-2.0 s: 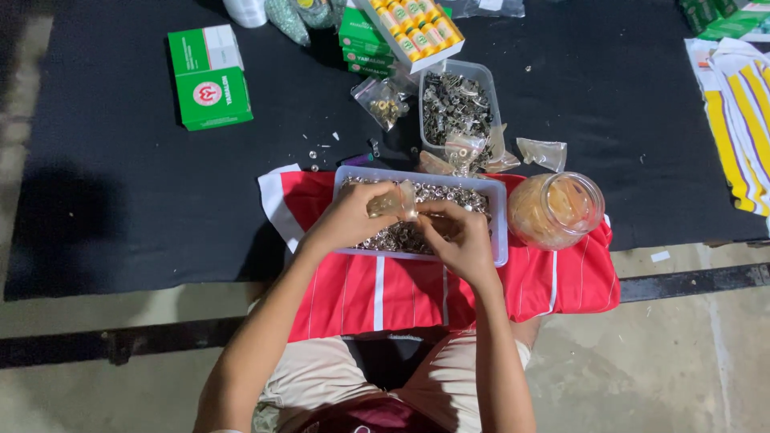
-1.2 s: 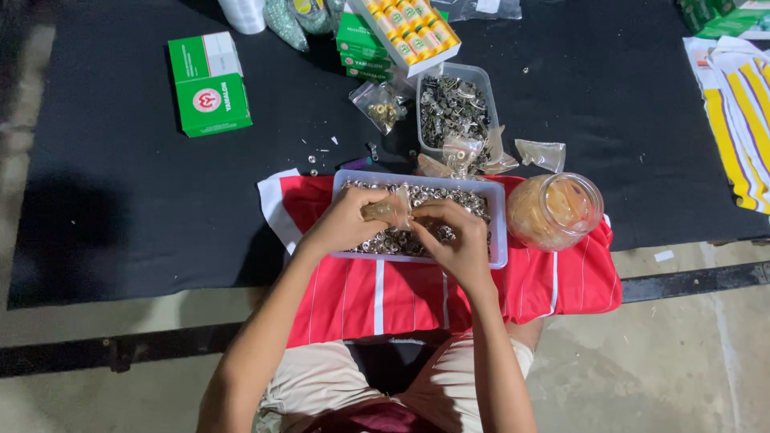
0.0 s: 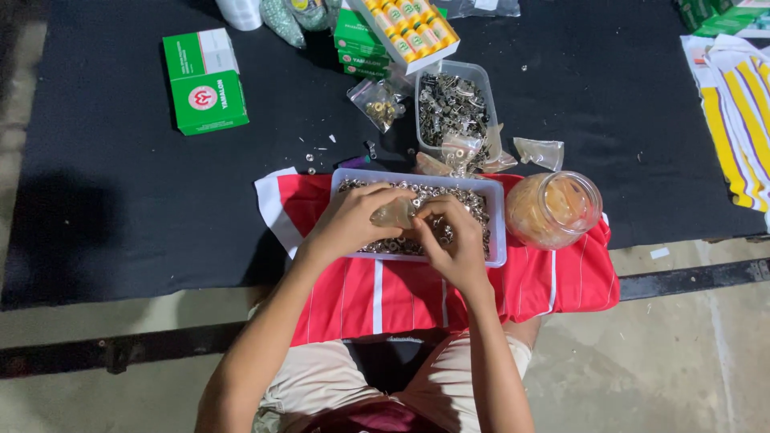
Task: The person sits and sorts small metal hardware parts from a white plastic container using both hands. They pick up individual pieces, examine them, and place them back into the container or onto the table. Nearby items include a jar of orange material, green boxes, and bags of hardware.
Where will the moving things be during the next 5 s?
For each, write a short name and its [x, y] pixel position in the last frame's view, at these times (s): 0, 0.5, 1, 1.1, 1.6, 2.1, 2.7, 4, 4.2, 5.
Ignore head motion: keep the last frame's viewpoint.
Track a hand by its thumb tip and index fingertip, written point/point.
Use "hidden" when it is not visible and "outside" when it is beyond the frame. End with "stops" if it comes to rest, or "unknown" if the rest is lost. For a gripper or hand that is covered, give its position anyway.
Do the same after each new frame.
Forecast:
small clear plastic bag of metal parts: [392, 213] [386, 191] [386, 197] [387, 197] [389, 205] [385, 201] [388, 208] [380, 190] [377, 189] [376, 184]
left hand: [407, 233]/[415, 194] [395, 210]/[387, 188] [398, 209]/[382, 206] [396, 208]/[385, 202] [397, 221]/[390, 216] [399, 224]/[396, 211] [412, 239]/[413, 190] [401, 190]/[391, 203] [398, 193]/[385, 214] [395, 184]/[389, 201]
right hand: [414, 216]/[418, 214] [407, 220]/[411, 201] [405, 220]/[408, 209] [403, 221]/[407, 208] [409, 216]/[407, 206] [417, 211]/[418, 202] [426, 207]/[425, 208] [398, 232]/[394, 218] [396, 233]/[391, 221] [384, 242]/[380, 232]

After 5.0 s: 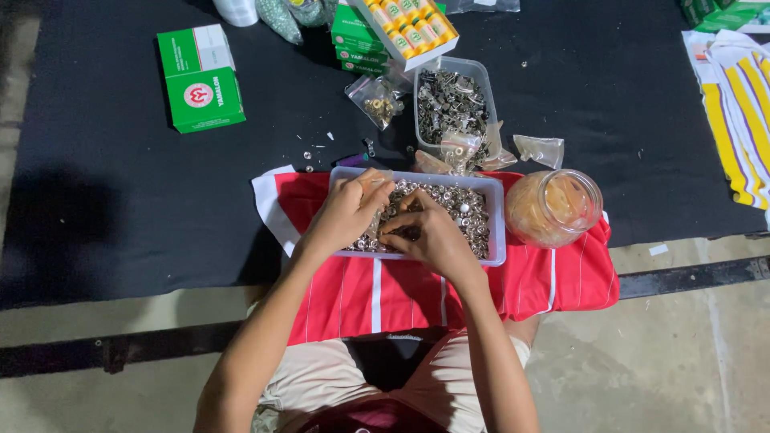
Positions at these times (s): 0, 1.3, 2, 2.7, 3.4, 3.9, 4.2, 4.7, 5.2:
small clear plastic bag of metal parts: [375, 183] [377, 182] [372, 181] [378, 197] [378, 197] [380, 200] [379, 201] [389, 211] [389, 202]
left hand: [395, 183]/[389, 200] [399, 189]/[389, 195] [392, 192]/[381, 179] [388, 216]/[389, 187] [393, 212]/[397, 188] [392, 214]/[398, 193] [397, 216]/[400, 194] [393, 218]/[404, 200] [393, 208]/[400, 194]
right hand: [384, 242]/[380, 231] [398, 221]/[403, 199] [404, 226]/[402, 212] [409, 214]/[404, 207] [403, 216]/[403, 207] [402, 218]/[405, 209] [420, 204]/[421, 199] [406, 213]/[399, 201] [394, 222]/[401, 197]

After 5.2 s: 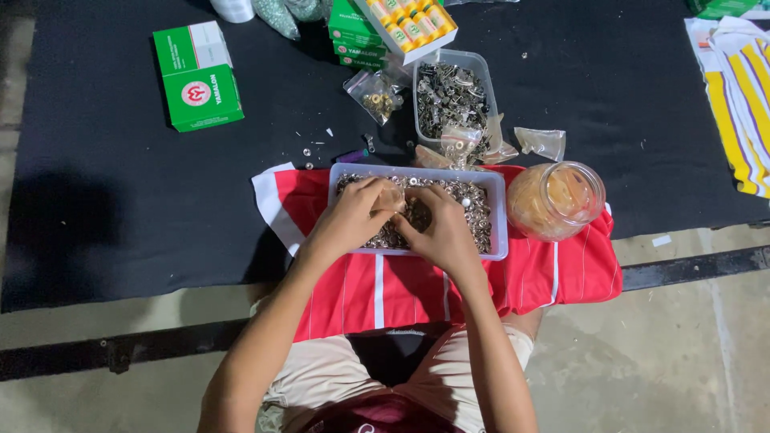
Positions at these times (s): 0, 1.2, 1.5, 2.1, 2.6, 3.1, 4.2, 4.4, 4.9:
small clear plastic bag of metal parts: [389, 198] [374, 193] [387, 212] [379, 202] [379, 203] [378, 201] [380, 192] stops
right hand: [394, 218]/[401, 193] [425, 201]/[427, 196] [422, 201]/[424, 191] [415, 201]/[412, 194] [419, 198]/[414, 195] [410, 209]/[412, 200] [389, 236]/[397, 201] [395, 218]/[399, 203] [388, 237]/[390, 217]

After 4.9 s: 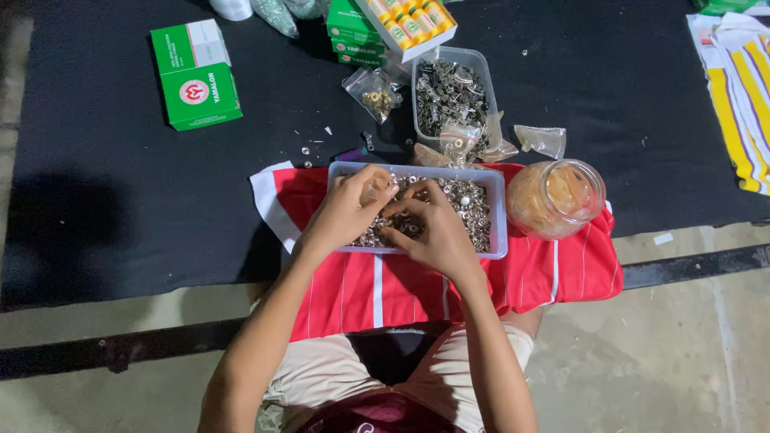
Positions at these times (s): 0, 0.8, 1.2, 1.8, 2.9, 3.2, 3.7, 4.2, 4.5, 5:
small clear plastic bag of metal parts: [375, 189] [360, 178] hidden hidden hidden [379, 214] stops
left hand: [391, 189]/[390, 179] [372, 168]/[377, 177] [396, 192]/[388, 194] [387, 188]/[383, 191] [393, 193]/[398, 194] [391, 221]/[401, 204] [393, 208]/[398, 202] [396, 204]/[401, 202] [397, 209]/[400, 203] [401, 210]/[406, 199]
right hand: [386, 235]/[388, 215] [413, 204]/[411, 197] [437, 213]/[430, 210] [462, 219]/[451, 198] [428, 201]/[413, 196] [429, 218]/[412, 199] [424, 212]/[410, 197] [426, 203]/[413, 198] [419, 203]/[413, 191] [402, 210]/[402, 198]

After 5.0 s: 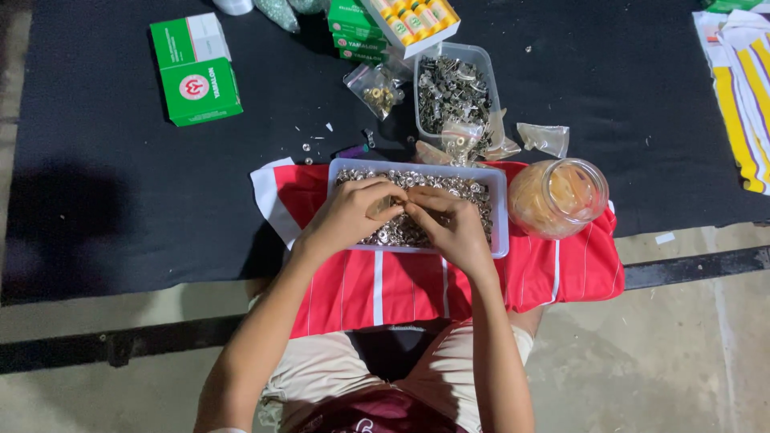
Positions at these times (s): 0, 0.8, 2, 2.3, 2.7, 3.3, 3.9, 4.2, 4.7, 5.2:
small clear plastic bag of metal parts: [380, 207] [379, 209] [380, 211] [380, 211] [381, 205] [387, 209] [392, 195] [381, 172] [387, 178] [392, 196]
left hand: [403, 208]/[407, 198] [404, 201]/[413, 196] [406, 208]/[409, 204] [406, 207]/[407, 202] [405, 209]/[412, 179] [392, 221]/[416, 166] [401, 206]/[404, 175] [391, 181]/[393, 163] [393, 184]/[397, 166] [402, 210]/[407, 178]
right hand: [404, 209]/[403, 196] [406, 208]/[405, 198] [407, 206]/[407, 202] [408, 206]/[405, 201] [424, 197]/[417, 193] [391, 217]/[393, 212] [429, 197]/[420, 187] [421, 203]/[413, 192] [407, 205]/[409, 195] [431, 192]/[430, 187]

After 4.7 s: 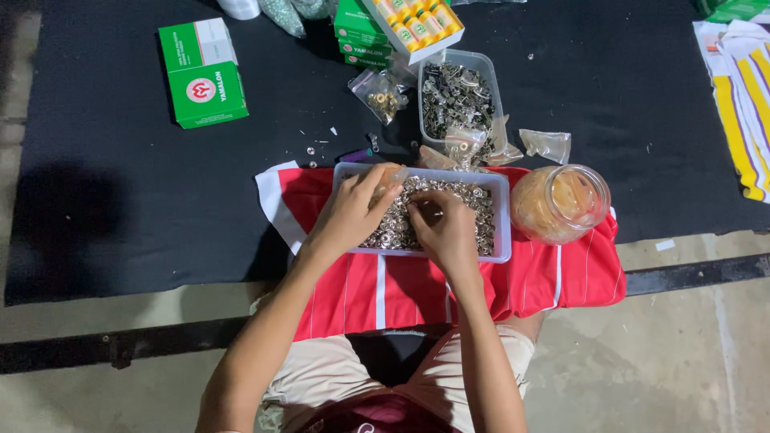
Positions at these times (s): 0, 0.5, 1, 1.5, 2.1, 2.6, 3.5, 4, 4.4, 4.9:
small clear plastic bag of metal parts: [390, 183] [395, 200] [387, 188] [386, 190] [389, 188] [389, 195] stops
left hand: [396, 188]/[400, 171] [404, 214]/[410, 183] [397, 201]/[395, 174] [391, 203]/[392, 178] [396, 199]/[398, 178] [400, 205]/[403, 171] [394, 206]/[404, 182] stops
right hand: [409, 209]/[412, 199] [434, 196]/[433, 191] [427, 199]/[429, 187] [381, 230]/[407, 194] [401, 218]/[412, 192] [404, 222]/[414, 189] [415, 211]/[410, 193] stops

